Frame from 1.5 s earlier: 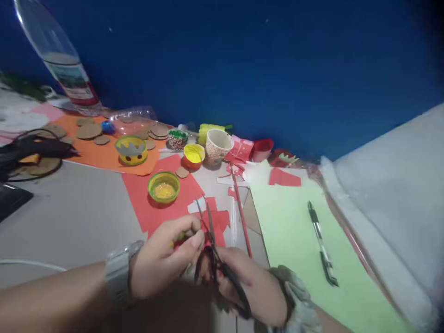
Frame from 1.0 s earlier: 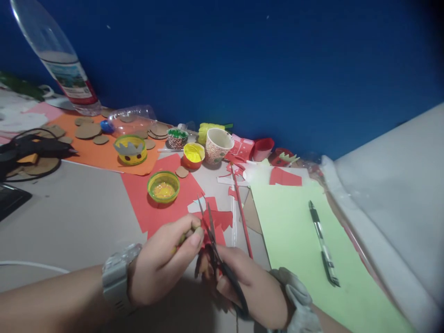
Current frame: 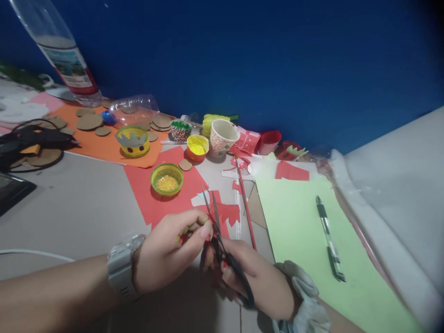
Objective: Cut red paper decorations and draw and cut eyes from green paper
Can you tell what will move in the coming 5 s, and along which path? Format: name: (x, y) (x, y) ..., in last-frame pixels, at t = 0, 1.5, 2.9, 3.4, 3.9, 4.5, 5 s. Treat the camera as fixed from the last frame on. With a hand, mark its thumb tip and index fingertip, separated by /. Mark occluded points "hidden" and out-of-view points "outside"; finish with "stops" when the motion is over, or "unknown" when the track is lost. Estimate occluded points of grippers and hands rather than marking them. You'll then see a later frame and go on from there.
right hand: (222, 269)/(219, 273) (211, 265)/(211, 270) (217, 265)/(212, 271) (213, 264)/(213, 271) (212, 272)/(214, 276) (212, 269)/(213, 272) (218, 269)/(212, 274)

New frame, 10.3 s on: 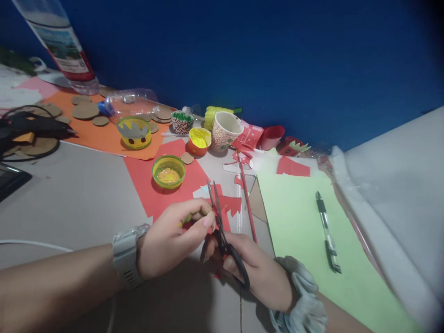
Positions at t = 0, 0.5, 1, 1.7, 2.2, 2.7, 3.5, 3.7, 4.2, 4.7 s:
left hand: (215, 215)/(208, 234) (214, 215)/(209, 234) (215, 217)/(210, 236) (215, 216)/(207, 235) (214, 215)/(211, 234) (206, 210)/(206, 218) (209, 212)/(207, 223) (208, 213)/(208, 224) (213, 213)/(212, 225) (210, 211)/(209, 223)

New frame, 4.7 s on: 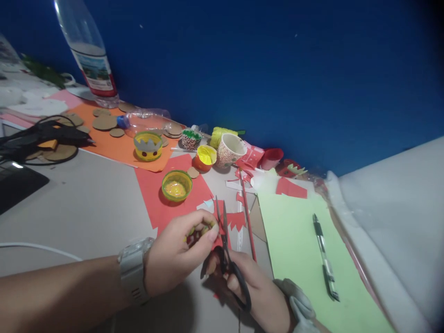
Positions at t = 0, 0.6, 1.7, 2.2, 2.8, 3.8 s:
black-handled scissors: (225, 254) (225, 254) (224, 254) (224, 256) (228, 261) (258, 228)
red paper piece with zigzag edge: (230, 222) (230, 219) (229, 221) (228, 220) (216, 210) (231, 236)
left hand: (216, 228)/(215, 239) (219, 229)/(216, 242) (215, 228)/(213, 241) (217, 227)/(213, 240) (201, 206)/(198, 220) (226, 238)/(212, 246)
right hand: (225, 275)/(213, 280) (223, 277)/(212, 281) (225, 278)/(214, 284) (224, 279)/(211, 282) (241, 296)/(213, 286) (247, 230)/(240, 232)

